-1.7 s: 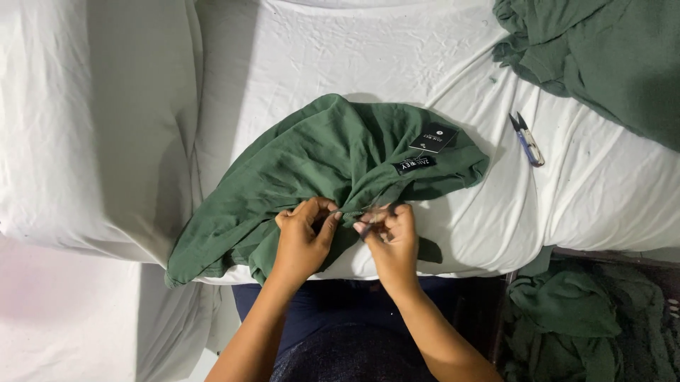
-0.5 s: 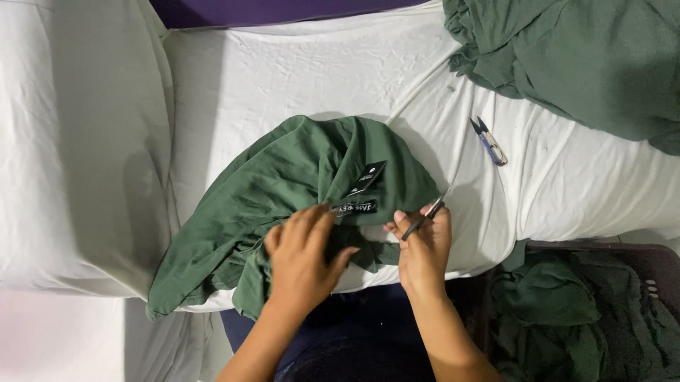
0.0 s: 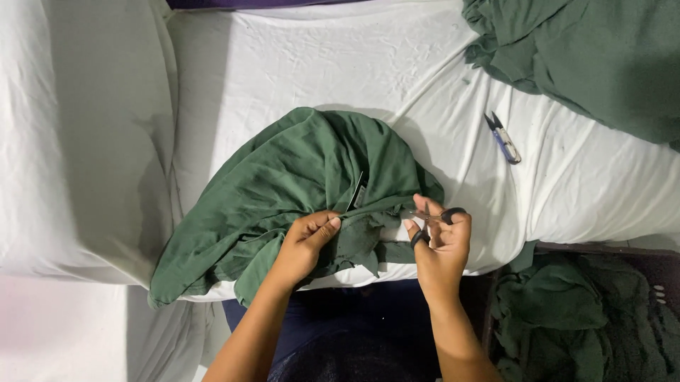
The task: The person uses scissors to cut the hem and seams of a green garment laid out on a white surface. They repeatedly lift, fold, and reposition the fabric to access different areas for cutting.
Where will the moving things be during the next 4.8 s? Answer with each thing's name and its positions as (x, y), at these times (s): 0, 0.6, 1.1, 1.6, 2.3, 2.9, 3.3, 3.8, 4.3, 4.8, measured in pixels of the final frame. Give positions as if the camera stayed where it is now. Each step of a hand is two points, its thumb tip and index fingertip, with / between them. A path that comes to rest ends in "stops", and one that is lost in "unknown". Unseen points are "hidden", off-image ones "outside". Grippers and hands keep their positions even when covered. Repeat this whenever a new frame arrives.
green polo shirt: (297, 191) (294, 192) (287, 194) (272, 233) (300, 196) (313, 195) (318, 196) (319, 204) (321, 204) (326, 202)
black-handled scissors: (430, 221) (442, 213) (393, 243) (355, 178) (483, 124) (369, 209) (500, 196) (427, 239) (427, 234) (435, 230)
left hand: (337, 222)/(345, 234) (307, 218)/(316, 233) (309, 259)/(271, 208) (299, 303)/(311, 266) (220, 185)/(225, 180) (245, 250)/(249, 230) (218, 245)/(229, 226) (228, 285)/(233, 242) (289, 266)/(283, 248) (289, 267)/(285, 251)
right hand: (406, 221)/(438, 217) (420, 214)/(442, 209) (373, 257)/(384, 238) (339, 184)/(341, 179) (437, 123)/(472, 116) (342, 217)/(365, 198) (446, 192)/(479, 188) (404, 246)/(420, 237) (396, 246)/(415, 210) (407, 236)/(432, 224)

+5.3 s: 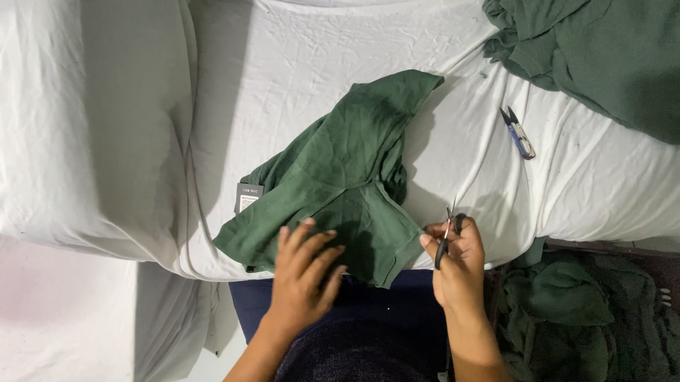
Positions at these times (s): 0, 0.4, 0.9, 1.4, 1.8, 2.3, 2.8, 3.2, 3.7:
green polo shirt: (338, 183) (334, 181) (323, 185) (382, 178) (358, 199) (366, 203) (371, 196) (357, 220) (348, 198)
black-handled scissors: (447, 231) (404, 255) (422, 152) (505, 127) (488, 191) (419, 171) (441, 98) (342, 127) (428, 192)
left hand: (343, 266)/(341, 248) (339, 269)/(355, 235) (270, 235)/(260, 206) (295, 216)/(297, 229) (227, 208)/(229, 207) (312, 185)/(311, 177) (286, 192)/(293, 202) (339, 170)/(327, 169) (250, 152)/(274, 149)
right hand: (424, 239)/(442, 230) (379, 270)/(390, 251) (386, 171)/(417, 147) (460, 144)/(497, 120) (469, 204)/(501, 186) (412, 179)/(431, 160) (437, 114)/(455, 95) (331, 144)/(351, 107) (420, 198)/(441, 181)

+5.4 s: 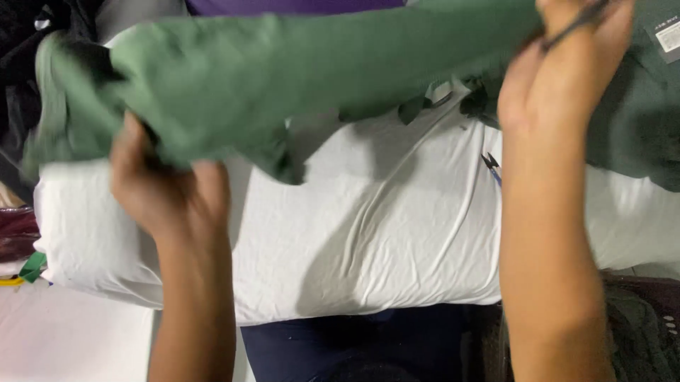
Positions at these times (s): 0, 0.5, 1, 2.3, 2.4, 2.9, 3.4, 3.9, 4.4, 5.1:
green polo shirt: (287, 80) (327, 159) (318, 162) (350, 180) (349, 184) (365, 189) (379, 197) (383, 68) (351, 197) (354, 198)
black-handled scissors: hidden (451, 207) (384, 174) (453, 266) (471, 267) (541, 286) (488, 233) (498, 238) (506, 243) (455, 235)
left hand: (147, 123)/(144, 93) (279, 294)/(287, 294) (294, 296)/(313, 312) (317, 298)/(295, 259) (283, 263)/(257, 240) (230, 230)/(229, 246) (295, 235)/(271, 231) (117, 99)/(151, 85) (247, 279)/(258, 279) (274, 289)/(270, 280)

